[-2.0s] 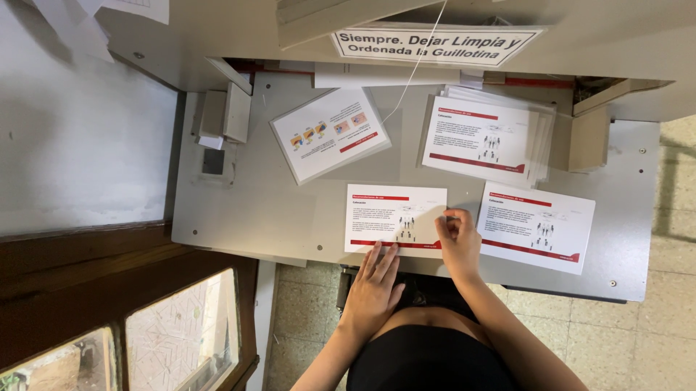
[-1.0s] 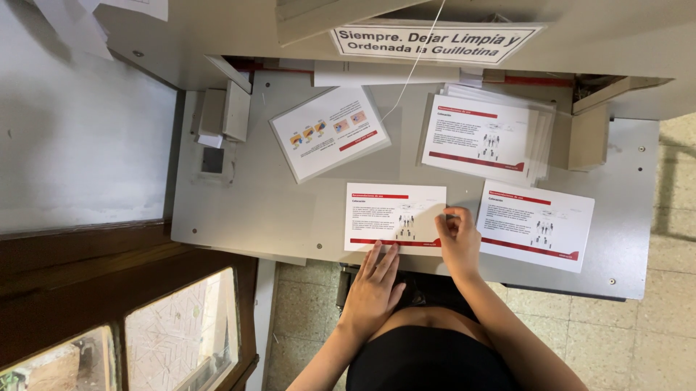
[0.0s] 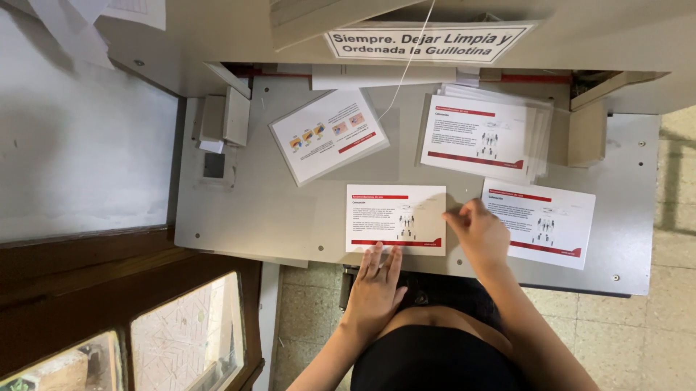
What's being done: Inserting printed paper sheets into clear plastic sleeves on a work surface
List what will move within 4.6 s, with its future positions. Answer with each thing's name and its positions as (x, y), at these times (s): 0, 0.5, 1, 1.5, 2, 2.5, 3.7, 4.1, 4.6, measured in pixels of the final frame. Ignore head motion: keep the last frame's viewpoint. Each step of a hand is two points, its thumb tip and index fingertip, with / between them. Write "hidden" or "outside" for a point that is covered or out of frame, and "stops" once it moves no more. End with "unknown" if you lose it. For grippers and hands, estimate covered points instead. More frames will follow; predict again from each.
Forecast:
left hand: (406, 289)/(400, 250) (404, 290)/(407, 255) (431, 287)/(439, 263) (438, 296)/(440, 261) (437, 296)/(440, 263) (438, 296)/(439, 264) (442, 293)/(440, 263) stops
right hand: (443, 214)/(461, 218) (460, 213)/(454, 204) (452, 244)/(455, 246) (447, 246)/(451, 243) (414, 194)/(413, 188) (419, 186)/(418, 184) (444, 186)/(447, 181) stops

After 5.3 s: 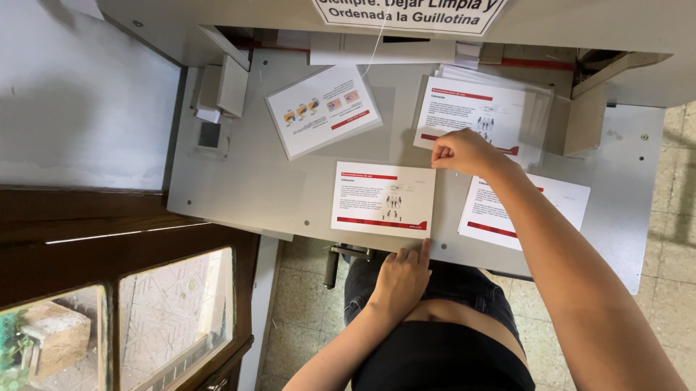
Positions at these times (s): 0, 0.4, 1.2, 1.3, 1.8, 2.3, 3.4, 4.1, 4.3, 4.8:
left hand: (428, 272)/(427, 240) (427, 266)/(426, 237) (352, 248)/(321, 201) (306, 254)/(286, 206) (277, 232)/(282, 216) (325, 198)/(323, 198) (330, 195)/(326, 195) (331, 195)/(327, 196) (330, 194)/(326, 195) (337, 192)/(324, 195)
right hand: (434, 168)/(436, 163) (434, 169)/(437, 164) (442, 166)/(445, 166) (451, 180)/(451, 179) (467, 231)/(464, 226) (441, 213)/(445, 213) (435, 210)/(441, 210) (436, 210)/(441, 210) (436, 210)/(443, 211) (430, 202)/(444, 211)

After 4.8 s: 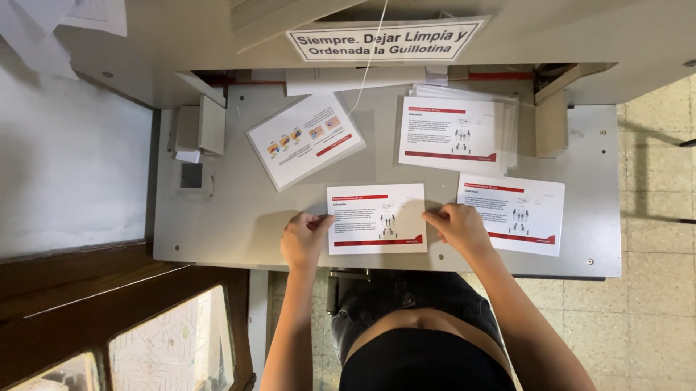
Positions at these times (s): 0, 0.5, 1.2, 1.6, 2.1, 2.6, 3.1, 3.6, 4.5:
clear plastic sleeve: (377, 219) (377, 219) (377, 219) (377, 219) (377, 219) (377, 219) (377, 219) (427, 221) (374, 222)
left hand: (331, 219)/(318, 223) (332, 222)/(318, 225) (317, 214)/(317, 198) (318, 217)/(320, 199) (316, 215)/(317, 197) (314, 214)/(316, 196) (301, 218)/(299, 202) (254, 272)/(264, 258) (353, 260)/(341, 248)
right hand: (424, 217)/(437, 223) (419, 219)/(437, 224) (399, 197)/(399, 195) (330, 182)/(333, 177) (324, 186)/(329, 181) (322, 187)/(328, 182) (396, 181)/(398, 176) (534, 229)/(531, 225) (430, 234)/(426, 228)

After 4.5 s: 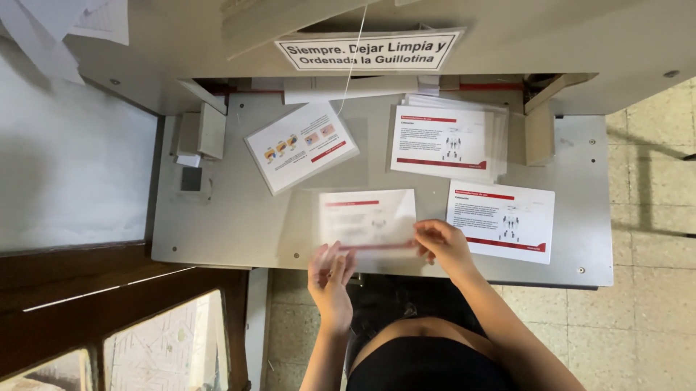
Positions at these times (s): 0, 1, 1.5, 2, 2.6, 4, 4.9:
printed sheet with red stripes: (369, 224) (369, 224) (369, 224) (369, 224) (366, 225) (374, 250) (375, 250)
clear plastic sleeve: (365, 226) (366, 225) (366, 225) (367, 225) (366, 225) (377, 250) (380, 250)
left hand: (340, 260)/(329, 248) (315, 257)/(308, 244) (317, 255)/(312, 247) (317, 255)/(310, 249) (363, 268)/(324, 226) (351, 302)/(331, 283) (345, 299)/(336, 282)
right hand: (416, 236)/(414, 231) (416, 234)/(417, 219) (416, 232)/(418, 218) (417, 233)/(420, 221) (371, 201)/(364, 189) (337, 227)/(323, 229) (425, 190)/(417, 187)

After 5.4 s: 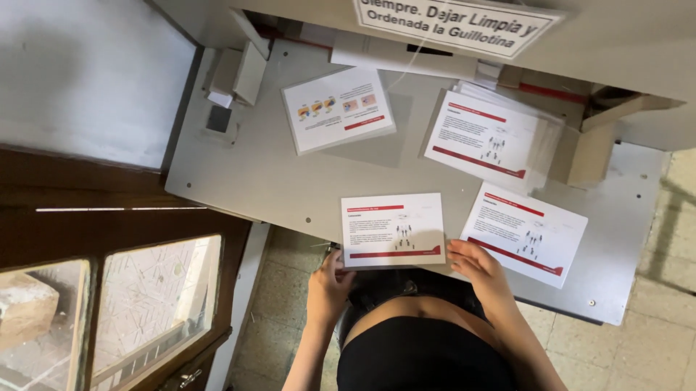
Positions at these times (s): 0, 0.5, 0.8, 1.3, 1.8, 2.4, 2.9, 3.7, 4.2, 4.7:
clear plastic sleeve: (393, 231) (397, 230) (398, 230) (398, 229) (404, 229) stops
left hand: (352, 273)/(346, 251) (356, 272)/(344, 250) (357, 271)/(347, 249) (361, 264)/(346, 258) (397, 259)/(395, 255) (356, 212)/(351, 194) (359, 210)/(351, 189) (337, 225)/(348, 188) (341, 211)/(346, 189) (341, 209)/(350, 188)
right hand: (459, 258)/(451, 244) (464, 258)/(455, 242) (439, 260)/(439, 243) (371, 273)/(376, 260) (381, 225)/(395, 243) (405, 225)/(420, 249) stops

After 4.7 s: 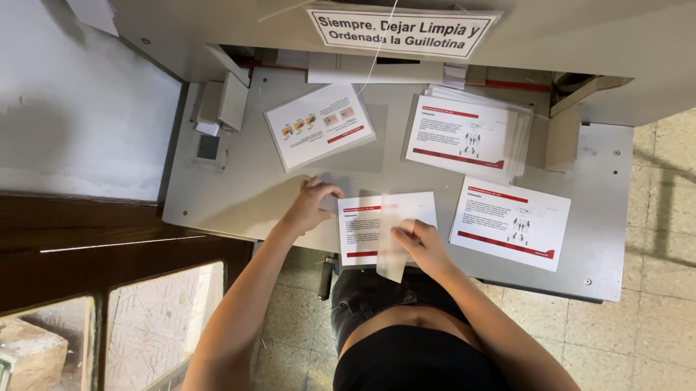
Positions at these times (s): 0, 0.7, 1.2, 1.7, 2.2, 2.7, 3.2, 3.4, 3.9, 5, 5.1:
printed sheet with red stripes: (387, 229) (387, 229) (388, 228) (389, 229) (389, 229) (388, 228) (388, 228) (389, 227) (398, 223) stops
left hand: (333, 220)/(339, 198) (333, 220)/(339, 199) (330, 218)/(337, 200) (348, 232)/(348, 224) (336, 257)/(334, 258) (341, 254)/(340, 256) (349, 256)/(343, 245) (347, 256)/(344, 239) (369, 264)/(353, 235) (361, 266)/(346, 241) (362, 265)/(347, 249)
right hand: (393, 226)/(406, 248) (394, 228)/(407, 247) (391, 228)/(402, 247) (374, 240)/(377, 237) (414, 214)/(397, 222) (463, 242)/(457, 235) (454, 244)/(448, 237) (453, 243)/(449, 236) (445, 239)/(448, 228) (446, 237)/(449, 208) (446, 237)/(449, 207)

